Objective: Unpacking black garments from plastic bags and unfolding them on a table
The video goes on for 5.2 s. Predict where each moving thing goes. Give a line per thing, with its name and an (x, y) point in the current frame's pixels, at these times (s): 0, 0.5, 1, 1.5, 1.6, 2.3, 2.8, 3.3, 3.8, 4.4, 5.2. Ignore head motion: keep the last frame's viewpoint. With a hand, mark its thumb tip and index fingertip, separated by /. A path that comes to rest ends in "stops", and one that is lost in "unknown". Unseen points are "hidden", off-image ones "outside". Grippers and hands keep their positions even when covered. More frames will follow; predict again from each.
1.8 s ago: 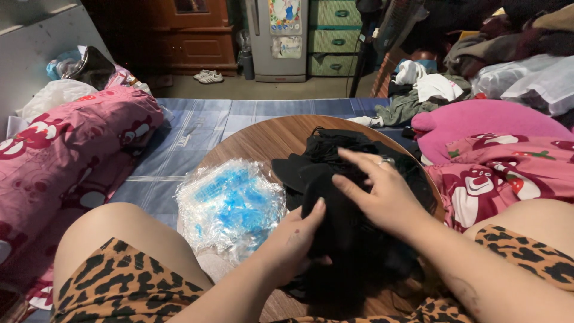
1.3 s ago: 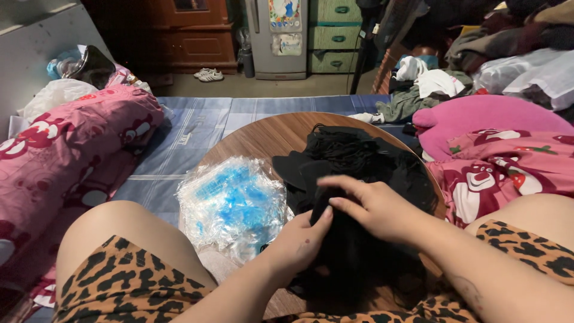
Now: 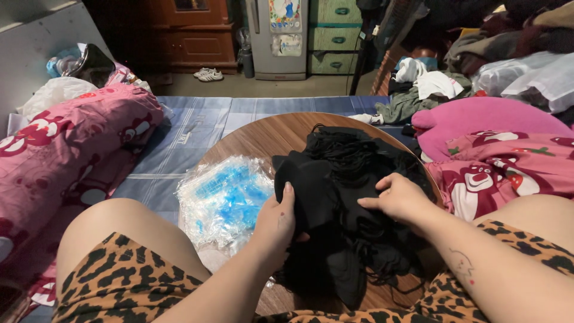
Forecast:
stack of black face masks: (308, 197) (309, 199) (311, 200) (304, 198) (301, 194) (323, 210) (328, 211) (314, 196) (301, 191) stops
black face mask: (361, 206) (361, 203) (374, 187) (340, 188) (331, 194) (332, 204) hidden hidden hidden hidden hidden
black face mask: hidden hidden hidden hidden hidden hidden hidden hidden (359, 205) (360, 204) (369, 189)
left hand: (289, 183)/(304, 197) (292, 185)/(306, 198) (293, 185)/(308, 200) (302, 182)/(315, 197) (305, 174)/(328, 205) (321, 187)/(336, 203) (326, 195)/(335, 207) (296, 181)/(305, 194) (285, 182)/(299, 198) stops
right hand: (357, 203)/(378, 190) (358, 204)/(374, 193) (385, 169)/(393, 169) (355, 171)/(354, 165) (342, 181)/(342, 175) (334, 192)/(338, 189) (330, 198)/(327, 178) (349, 193)/(345, 179) (363, 196)/(374, 185) (352, 206)/(369, 197) (376, 159)/(376, 160)

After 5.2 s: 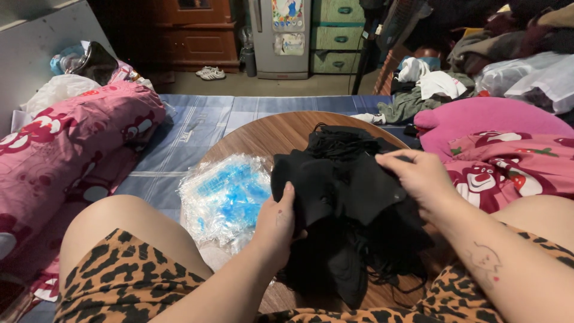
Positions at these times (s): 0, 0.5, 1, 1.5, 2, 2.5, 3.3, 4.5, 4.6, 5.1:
stack of black face masks: (305, 193) (300, 192) (316, 205) (331, 206) (331, 217) (325, 202) (308, 193) stops
black face mask: (370, 188) (330, 197) (332, 200) hidden hidden hidden hidden hidden hidden hidden
black face mask: hidden hidden hidden hidden hidden hidden (362, 201) (363, 189) (365, 185) (378, 171)
left hand: (288, 183)/(303, 195) (330, 236)/(318, 169) (305, 171)/(341, 202) (330, 194)/(334, 206) (341, 207)/(339, 224) (317, 186)/(322, 208) (293, 178)/(305, 204) (294, 180)/(308, 197) stops
right hand: (377, 158)/(377, 159) (344, 176)/(344, 180) (341, 183)/(342, 184) (341, 178)/(338, 157) (327, 191)/(316, 183) (341, 204)/(335, 169) (365, 210)/(385, 192) (366, 188)/(380, 189) (369, 183)/(383, 185) (391, 142)/(394, 142)

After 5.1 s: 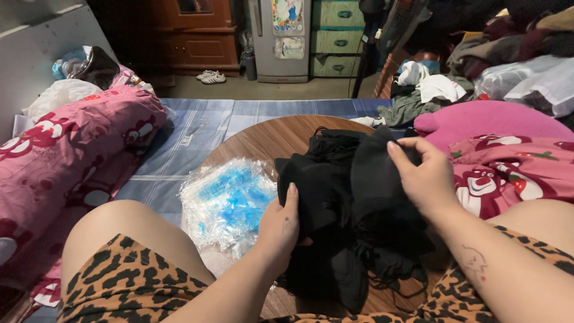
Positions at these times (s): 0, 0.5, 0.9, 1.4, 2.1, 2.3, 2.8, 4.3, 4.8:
stack of black face masks: (309, 199) (307, 203) (315, 207) (329, 205) (304, 186) (293, 181) (271, 184) stops
black face mask: (378, 175) (332, 203) (331, 203) hidden hidden hidden hidden hidden hidden
left hand: (292, 184)/(306, 201) (290, 173)/(331, 191) (287, 173)/(332, 189) (324, 191)/(329, 203) (288, 168)/(297, 188) (278, 166)/(288, 185) (257, 173)/(266, 186) (259, 177)/(273, 185) (258, 178)/(273, 185)
right hand: (391, 146)/(395, 146) (337, 185)/(337, 180) (335, 183)/(337, 179) (337, 181)/(334, 164) (351, 184)/(348, 172) (340, 192)/(344, 179) (338, 264)/(351, 246) (329, 263)/(342, 242) (330, 262)/(352, 256)

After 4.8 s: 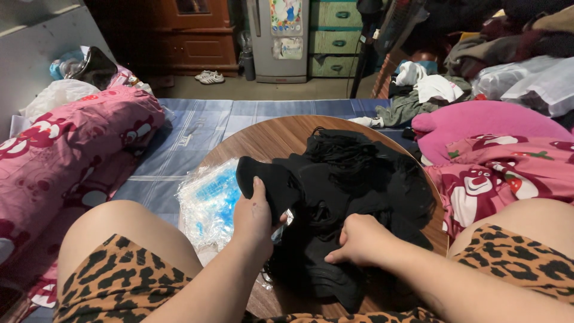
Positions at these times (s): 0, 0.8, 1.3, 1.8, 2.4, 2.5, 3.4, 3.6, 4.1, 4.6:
stack of black face masks: (271, 187) (269, 187) (278, 180) (306, 202) (321, 211) (323, 211) (325, 220) (324, 217) (306, 188) (275, 186)
black face mask: (332, 264) (332, 257) (343, 192) (336, 205) (336, 209) (337, 209) hidden hidden hidden hidden
left hand: (255, 178)/(270, 185) (253, 176)/(264, 190) (268, 170)/(275, 187) (307, 176)/(330, 204) (314, 176)/(345, 207) (332, 197)/(337, 213) (332, 208)/(330, 228) (327, 203)/(327, 227) (292, 175)/(301, 201) (257, 173)/(270, 191)
right hand: (328, 262)/(349, 256) (328, 248)/(337, 245) (347, 167)/(347, 162) (338, 182)/(341, 180) (331, 185)/(340, 190) (331, 185)/(341, 191) (329, 198)/(313, 187) (331, 200)/(311, 181) (347, 195)/(345, 184) (370, 217)/(379, 203)

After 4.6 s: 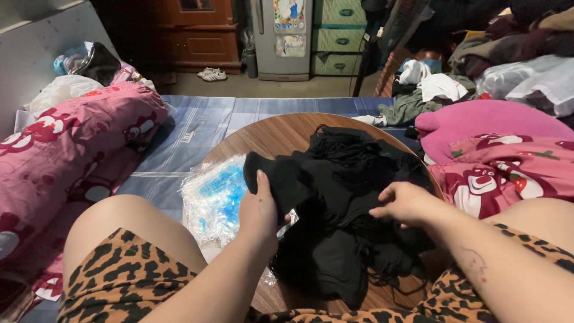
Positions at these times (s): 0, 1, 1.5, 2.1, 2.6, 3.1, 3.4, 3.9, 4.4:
stack of black face masks: (278, 183) (284, 185) (284, 185) (285, 185) (303, 187) (306, 204) (317, 203) (321, 204) (326, 203)
black face mask: (345, 196) (346, 194) (348, 192) (356, 191) (370, 160) (327, 196) (331, 197) (330, 199) hidden
left hand: (260, 170)/(273, 188) (264, 172)/(276, 188) (264, 170)/(277, 187) (265, 170)/(278, 187) (287, 172)/(290, 193) (325, 203)/(323, 208) (290, 171)/(329, 187) (289, 171)/(331, 184) (328, 190)/(330, 203)
right hand: (372, 215)/(381, 201) (364, 207)/(376, 206) (369, 187)/(375, 191) (366, 191)/(375, 183) (384, 139)/(383, 134) (334, 184)/(329, 168) stops

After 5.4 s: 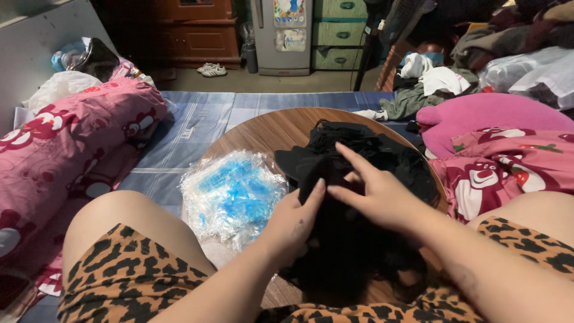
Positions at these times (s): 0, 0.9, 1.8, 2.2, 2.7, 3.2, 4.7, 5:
stack of black face masks: (326, 196) (298, 186) (303, 186) (303, 185) (303, 186) (304, 185) (316, 204) (321, 203)
black face mask: hidden (363, 205) (367, 202) (367, 201) (366, 201) (362, 203) (340, 196) (338, 198)
left hand: (322, 182)/(328, 203) (280, 167)/(287, 189) (285, 170)/(291, 191) (285, 171)/(292, 192) (286, 170)/(292, 192) (286, 170)/(291, 191) (314, 169)/(345, 202) (295, 172)/(342, 185)
right hand: (334, 191)/(336, 144) (375, 211)/(390, 199) (374, 213)/(385, 192) (375, 212)/(386, 192) (376, 212)/(386, 198) (360, 221)/(375, 210) (342, 167)/(345, 172) (341, 170)/(345, 174)

